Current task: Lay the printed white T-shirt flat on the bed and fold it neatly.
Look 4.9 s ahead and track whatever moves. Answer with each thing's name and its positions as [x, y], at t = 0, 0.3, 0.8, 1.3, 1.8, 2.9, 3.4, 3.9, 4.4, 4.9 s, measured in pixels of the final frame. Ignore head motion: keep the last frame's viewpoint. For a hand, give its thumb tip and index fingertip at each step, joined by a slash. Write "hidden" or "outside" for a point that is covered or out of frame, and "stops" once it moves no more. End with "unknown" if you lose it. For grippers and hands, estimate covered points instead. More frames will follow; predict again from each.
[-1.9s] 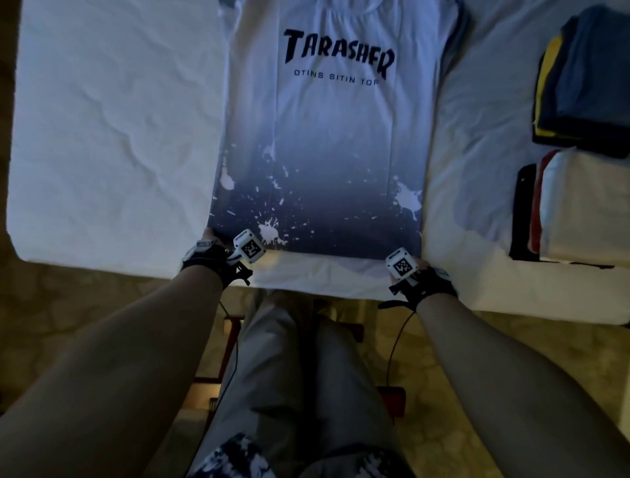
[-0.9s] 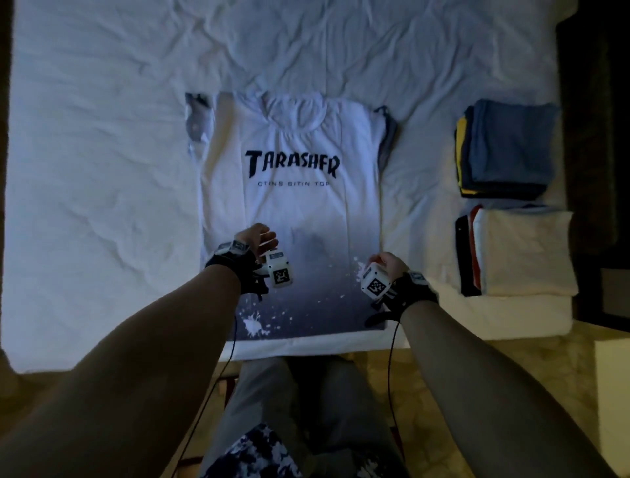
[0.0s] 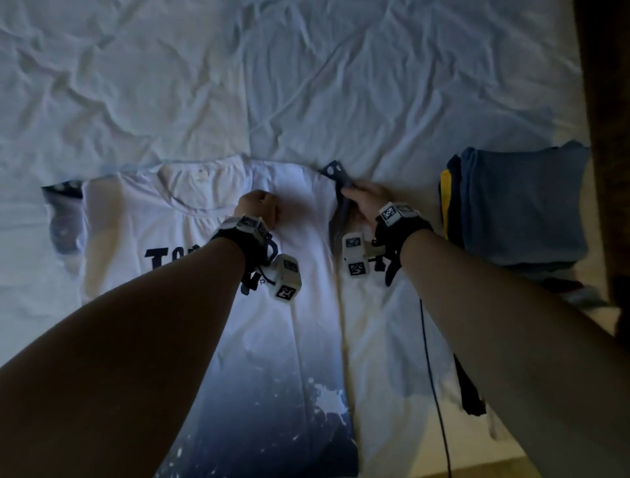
printed white and blue T-shirt: [236, 320] [241, 315] [240, 321] [241, 325] [230, 331] [180, 344] [151, 352] [155, 353] [157, 352] [125, 361]
left hand: [275, 198]/[279, 208] [275, 198]/[278, 203] [283, 199]/[287, 206] [288, 202]/[289, 203] [264, 207]/[269, 209] [55, 232]/[56, 235] [10, 246]/[15, 255] outside/[17, 277] outside outside
right hand: [344, 196]/[342, 196] [384, 187]/[378, 190] [408, 179]/[402, 173] [378, 227]/[400, 195] [387, 231]/[390, 221] [133, 250]/[136, 241] [122, 249]/[140, 238] [102, 240]/[96, 242] [85, 263]/[84, 242] [25, 237]/[66, 242]

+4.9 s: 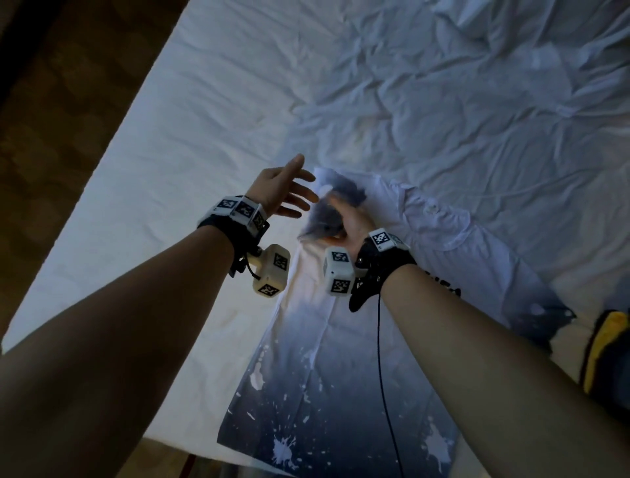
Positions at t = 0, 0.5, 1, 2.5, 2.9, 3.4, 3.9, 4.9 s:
printed white and blue T-shirt: [354, 330] [365, 343] [394, 350] [453, 382] [430, 366] [410, 350] [411, 344] [367, 337]
left hand: [302, 155]/[313, 182] [317, 202]/[322, 204] [431, 239]/[431, 245] [570, 300]/[551, 303] [505, 281]/[508, 278] [505, 270]/[512, 261] [512, 268]/[512, 260] [425, 252]/[421, 252]
right hand: [325, 193]/[323, 205] [376, 239]/[392, 218] [482, 292]/[478, 281] [576, 319]/[571, 300] [565, 311]/[555, 299] [492, 324]/[490, 325] [486, 314]/[501, 327] [439, 325]/[430, 340]

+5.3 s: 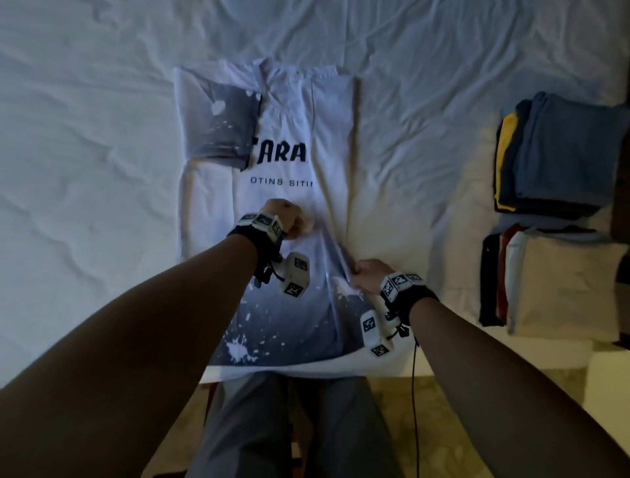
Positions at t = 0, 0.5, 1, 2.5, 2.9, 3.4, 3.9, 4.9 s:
printed white and blue T-shirt: [271, 197] [268, 220] [267, 220] [265, 225] [265, 225] [265, 223] [263, 223] [286, 230]
left hand: [298, 214]/[303, 219] [309, 289]/[313, 298] [304, 341]/[300, 337] [278, 341]/[279, 355] [217, 239]/[220, 242] [191, 117]/[180, 127] [193, 112]/[191, 100] [224, 137]/[227, 145]
right hand: [351, 285]/[354, 288] [350, 329]/[346, 304] [340, 337]/[343, 341] [338, 334]/[337, 337] [303, 243]/[300, 242] [246, 149]/[242, 145] [228, 130]/[222, 121] [290, 118]/[288, 125]

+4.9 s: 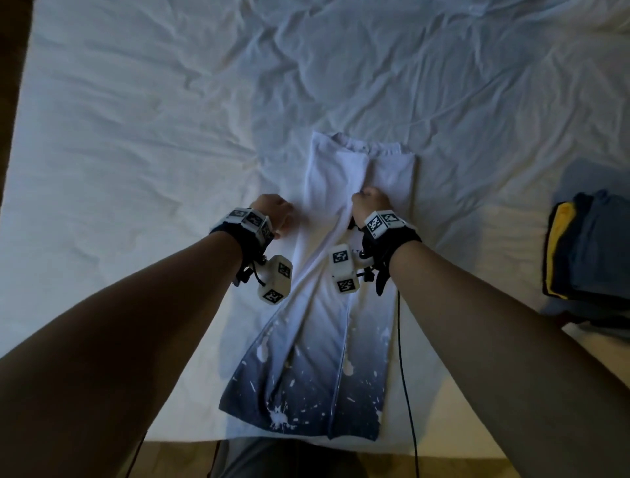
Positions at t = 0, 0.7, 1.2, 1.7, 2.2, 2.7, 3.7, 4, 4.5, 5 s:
printed white and blue T-shirt: [330, 291] [325, 281] [347, 282] [343, 280] [343, 278] [349, 293] [348, 242] [346, 235] [347, 234] [341, 275]
left hand: [291, 207]/[292, 214] [259, 375]/[253, 366] [277, 417]/[282, 403] [281, 413]/[276, 405] [292, 421]/[287, 419] [302, 432]/[308, 409] [324, 257]/[340, 254] [316, 241]/[320, 220] [305, 313]/[296, 316] [293, 387]/[291, 389]
right hand: [357, 196]/[354, 201] [308, 331]/[301, 337] [310, 391]/[311, 390] [325, 428]/[330, 429] [354, 426]/[360, 427] [385, 437]/[373, 413] [403, 277]/[377, 267] [399, 263]/[387, 247] [384, 324]/[391, 337] [382, 380]/[382, 367]

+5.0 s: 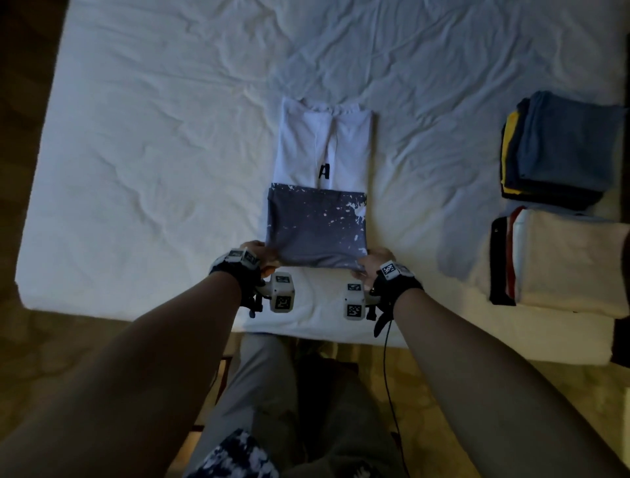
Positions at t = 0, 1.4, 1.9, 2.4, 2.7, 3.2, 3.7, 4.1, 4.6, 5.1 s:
printed white and blue T-shirt: [320, 187] [332, 168] [325, 166] [341, 166] [411, 163] outside outside outside [601, 133] [593, 142]
left hand: [275, 261]/[272, 258] [282, 124]/[284, 129] unknown
right hand: [354, 262]/[355, 253] [388, 146]/[384, 151] [362, 149]/[366, 154] [379, 159]/[383, 164] [461, 178]/[455, 164] outside outside outside outside/[628, 174] [614, 166]/[615, 175]

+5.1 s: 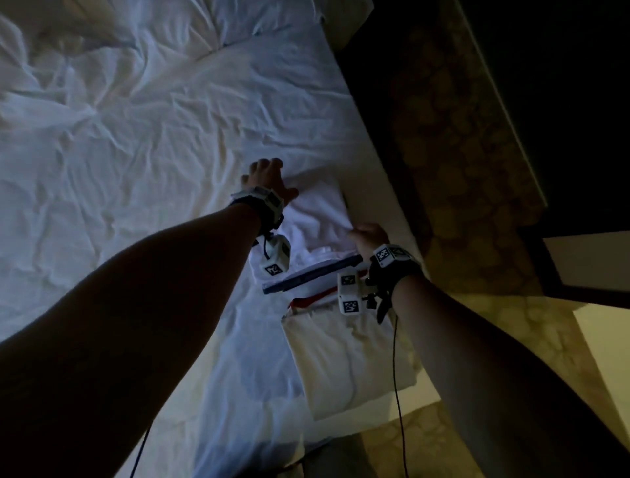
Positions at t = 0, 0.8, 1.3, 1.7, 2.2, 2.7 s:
printed white and blue T-shirt: [310, 222] [308, 237] [322, 262] [333, 275] [337, 278] [335, 272]
stack of folded blue, black and yellow clothes: [313, 274] [321, 181] [342, 206] [351, 231] [356, 241] [350, 234]
left hand: [295, 189]/[279, 164] [307, 217]/[305, 200] [324, 242]/[322, 205] [331, 263]/[322, 227] [335, 267]/[324, 236] [333, 269]/[324, 238]
right hand: [342, 235]/[348, 241] [344, 240]/[350, 242] [397, 275]/[404, 270] [391, 357]/[419, 365] [369, 366]/[365, 359] [368, 353]/[355, 358]

